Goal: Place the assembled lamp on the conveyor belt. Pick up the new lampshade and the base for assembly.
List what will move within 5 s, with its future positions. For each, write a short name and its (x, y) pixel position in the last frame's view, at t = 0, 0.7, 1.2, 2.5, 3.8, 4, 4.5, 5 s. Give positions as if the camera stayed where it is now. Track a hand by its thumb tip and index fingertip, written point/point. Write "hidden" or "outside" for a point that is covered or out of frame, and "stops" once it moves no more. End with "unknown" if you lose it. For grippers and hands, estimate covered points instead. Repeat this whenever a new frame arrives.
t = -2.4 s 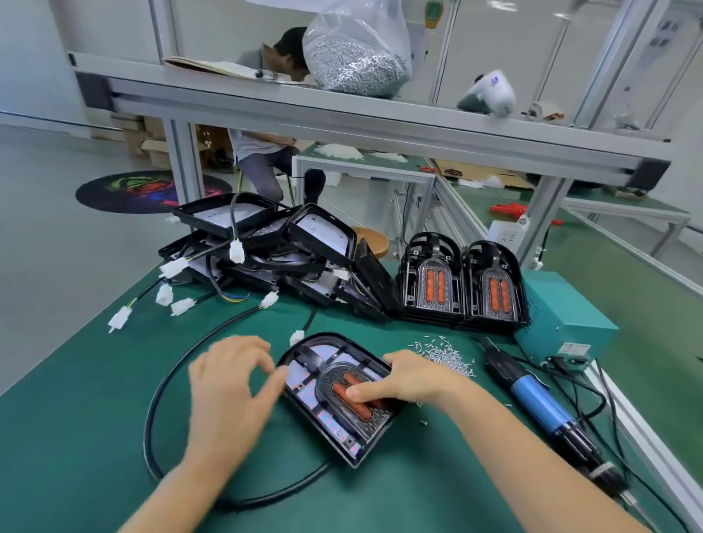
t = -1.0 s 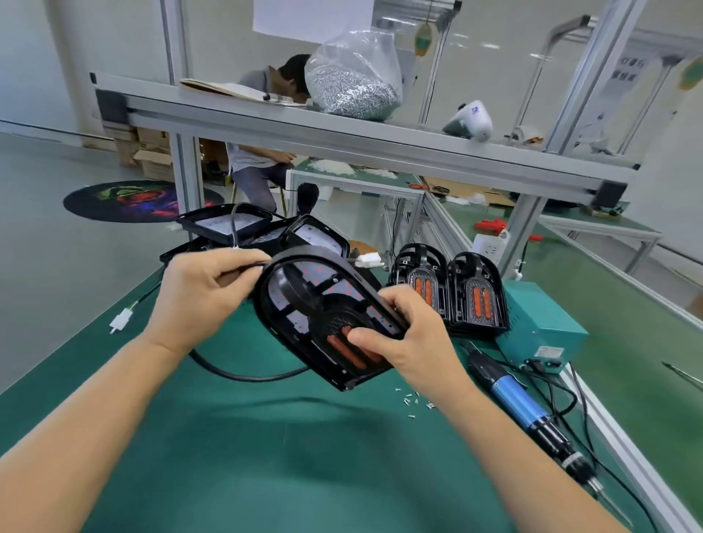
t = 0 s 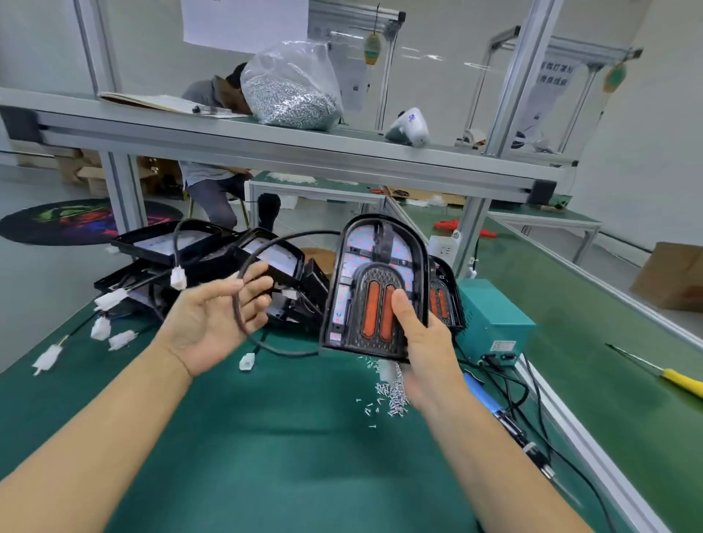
assembled black lamp with orange strips: (376, 288) (447, 315) (578, 356) (621, 393) (613, 393) stops
left hand: (242, 286)/(269, 266) (411, 326)/(388, 270) (529, 347)/(533, 294) (576, 438)/(582, 419) (387, 358)/(393, 320) (338, 366)/(344, 328) (255, 307)/(258, 269) (192, 276)/(186, 240)
right hand: (392, 293)/(378, 297) (462, 325)/(454, 322) (593, 370)/(613, 356) (633, 399)/(654, 424) (418, 332)/(446, 308) (359, 348)/(382, 320) (299, 321)/(321, 287) (270, 276)/(277, 247)

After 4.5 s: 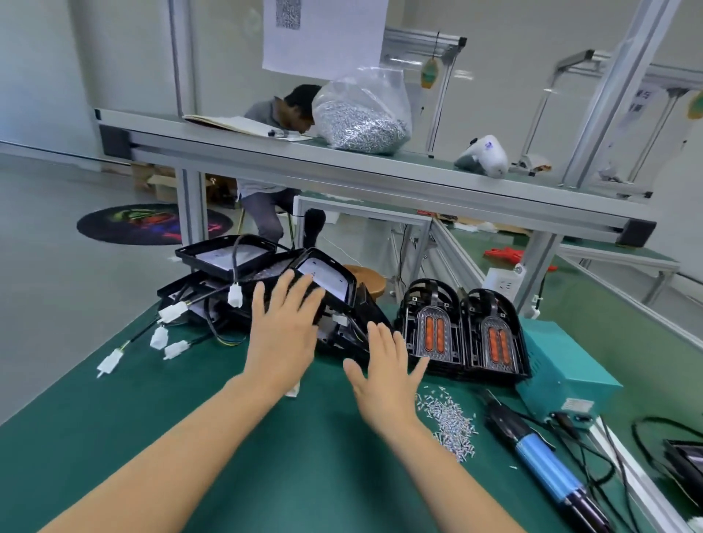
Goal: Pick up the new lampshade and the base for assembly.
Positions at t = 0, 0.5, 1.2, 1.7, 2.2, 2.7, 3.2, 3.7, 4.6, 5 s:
black lamp base with white LED board: (325, 278) (325, 278) (322, 270) (345, 251) (340, 295) (310, 464) (314, 484) (334, 477) (331, 468) (330, 469)
black lampshade with orange strips: (432, 325) (432, 325) (432, 325) (432, 325) (432, 325) (432, 325) (432, 325) (432, 325) (429, 320) (418, 308)
left hand: (308, 333)/(315, 294) (248, 294)/(246, 257) (253, 290)/(267, 267) (227, 280)/(249, 264) (207, 289)/(226, 242) (216, 411)/(249, 375) (210, 403)/(224, 391) (266, 409)/(264, 430) (267, 407)/(277, 414) (274, 402)/(285, 399)
right hand: (351, 352)/(375, 317) (324, 300)/(333, 270) (329, 291)/(332, 292) (351, 292)/(353, 282) (360, 353)/(360, 348) (363, 484)/(356, 492) (403, 478)/(371, 487) (429, 389)/(421, 350) (396, 341)/(448, 320) (382, 340)/(438, 308)

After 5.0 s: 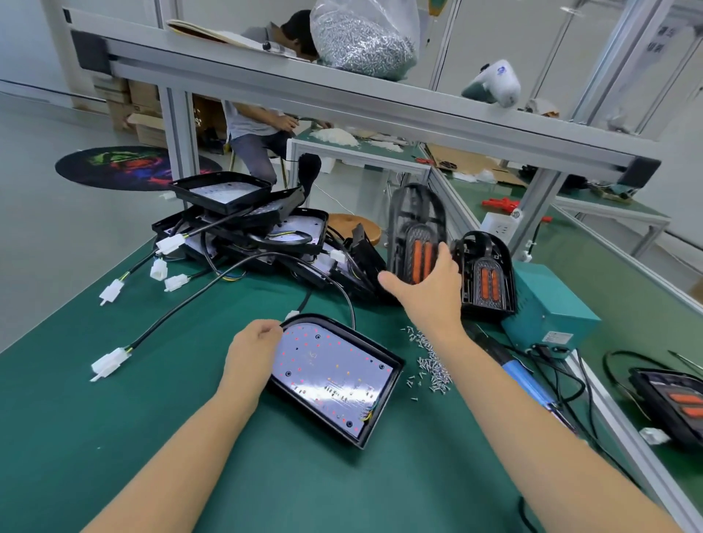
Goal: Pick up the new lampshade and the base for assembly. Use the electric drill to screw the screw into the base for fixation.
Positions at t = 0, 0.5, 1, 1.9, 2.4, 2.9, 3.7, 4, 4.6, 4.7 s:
black lampshade with orange strips: (417, 240) (333, 366) (332, 370) (340, 380) stops
blue and black electric screwdriver: (529, 384) (529, 384) (529, 384) (514, 376) (507, 373) (504, 370) (537, 315) (535, 302) (516, 292) (515, 292)
left hand: (276, 329)/(286, 327) (293, 313)/(305, 320) (299, 316)/(306, 319) (364, 310)/(374, 308) (395, 369)/(399, 355) (400, 353)/(407, 352) (373, 314)/(375, 306) (359, 336)/(365, 323) (357, 338)/(365, 330) (357, 338)/(365, 330)
right hand: (380, 273)/(435, 245) (320, 433)/(359, 338) (315, 433)/(351, 360) (513, 389)/(529, 372) (506, 389)/(522, 367) (501, 388)/(521, 368) (512, 289)/(521, 270) (538, 251)/(544, 257) (523, 247)/(530, 255) (522, 248)/(530, 258)

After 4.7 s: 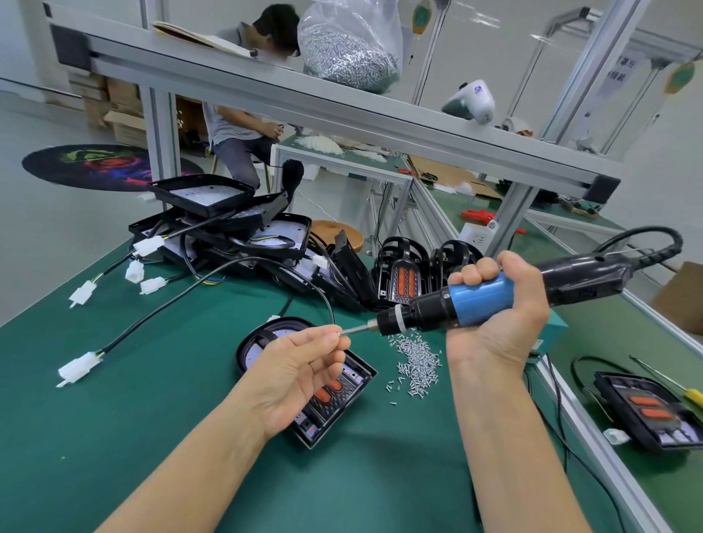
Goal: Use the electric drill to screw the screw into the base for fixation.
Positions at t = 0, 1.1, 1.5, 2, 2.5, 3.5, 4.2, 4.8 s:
blue and black electric screwdriver: (489, 298) (474, 323) (457, 325) (450, 324) (439, 331) (438, 332) (444, 332) (522, 350)
small silver screw: (339, 333) (356, 362) (357, 372) (359, 375) (361, 375) hidden hidden hidden
left hand: (338, 341)/(346, 333) (303, 357)/(259, 348) (300, 353)/(256, 333) (310, 356)/(269, 330) (305, 357)/(269, 328) (305, 357)/(264, 325) (302, 357)/(264, 328) (290, 350)/(261, 317)
right hand: (494, 255)/(502, 265) (469, 288)/(484, 283) (448, 296)/(462, 287) (439, 295)/(452, 286) (422, 304)/(437, 287) (411, 309)/(430, 298) (416, 303)/(428, 307) (519, 309)/(536, 311)

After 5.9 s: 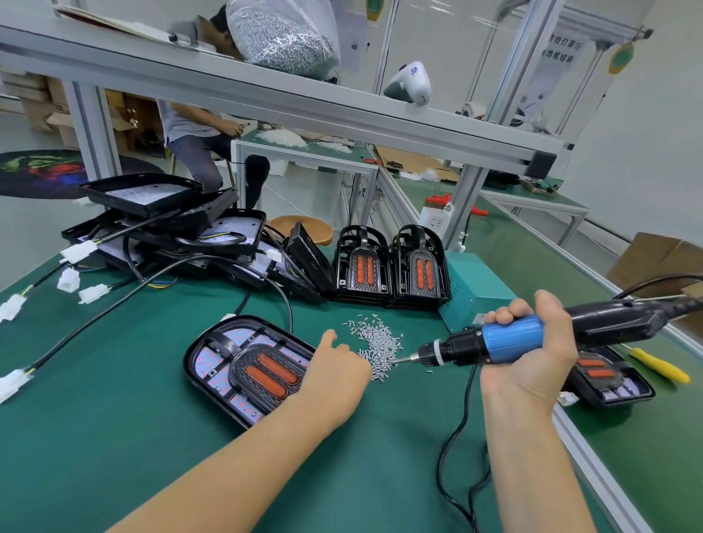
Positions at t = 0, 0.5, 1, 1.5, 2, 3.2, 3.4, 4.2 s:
blue and black electric screwdriver: (518, 337) (521, 335) (475, 305) (447, 303) (442, 299) (393, 272) (383, 270) (307, 270)
small silver screw: hidden hidden (289, 335) (288, 325) (288, 317) (262, 317) (265, 322) (226, 340)
left hand: (344, 372)/(347, 388) (346, 336)/(347, 342) (308, 342)/(310, 335) (273, 342)/(291, 321) (289, 315)/(296, 321) (260, 323)/(269, 319) (263, 327)/(267, 325) (229, 331)/(233, 337)
right hand: (533, 296)/(537, 301) (534, 290)/(539, 297) (481, 265)/(490, 269) (451, 262)/(459, 269) (446, 259)/(457, 267) (399, 231)/(407, 237) (384, 229)/(393, 233) (291, 239)/(296, 237)

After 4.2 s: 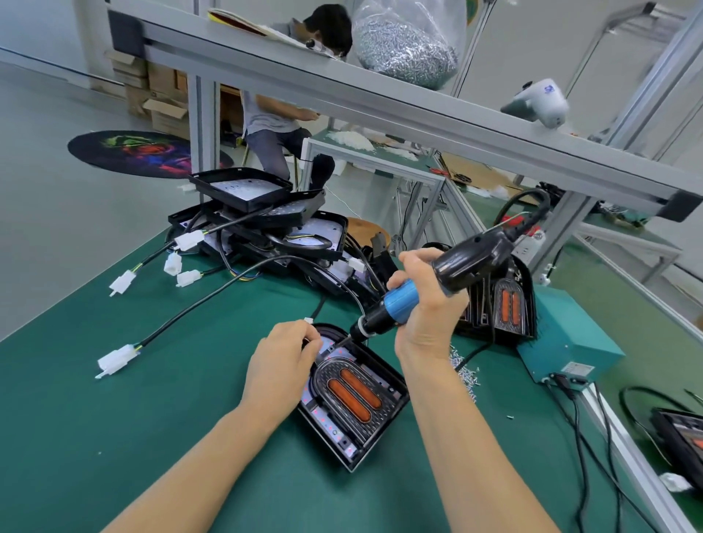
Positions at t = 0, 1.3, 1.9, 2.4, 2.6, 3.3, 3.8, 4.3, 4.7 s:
black lamp base with white LED board: (346, 396) (376, 400) (370, 391) (370, 391) (370, 391) (370, 391) (370, 391) (344, 399) (344, 399)
black lampshade with orange strips: (350, 390) (378, 393) (375, 384) (375, 384) (375, 384) (375, 384) (375, 384) (353, 392) (352, 393)
blue and black electric screwdriver: (415, 295) (582, 345) (634, 380) (639, 383) (649, 380) (568, 337) (494, 325) (390, 322) (381, 319)
small silver screw: hidden hidden hidden hidden hidden (385, 356) (347, 364) (305, 380) (305, 381)
left hand: (314, 338)/(317, 345) (330, 332)/(335, 342) (423, 381)/(426, 379) (424, 369)/(428, 369) (441, 350)/(444, 361) (380, 363)/(389, 366) (316, 348)/(321, 352) (297, 367)/(299, 372) (297, 365)/(299, 373)
right hand: (401, 259)/(410, 259) (597, 297)/(603, 305) (652, 334)/(655, 345) (659, 337)/(663, 351) (674, 332)/(669, 343) (586, 289)/(585, 294) (498, 281)/(504, 282) (378, 285)/(388, 283) (365, 291)/(374, 292)

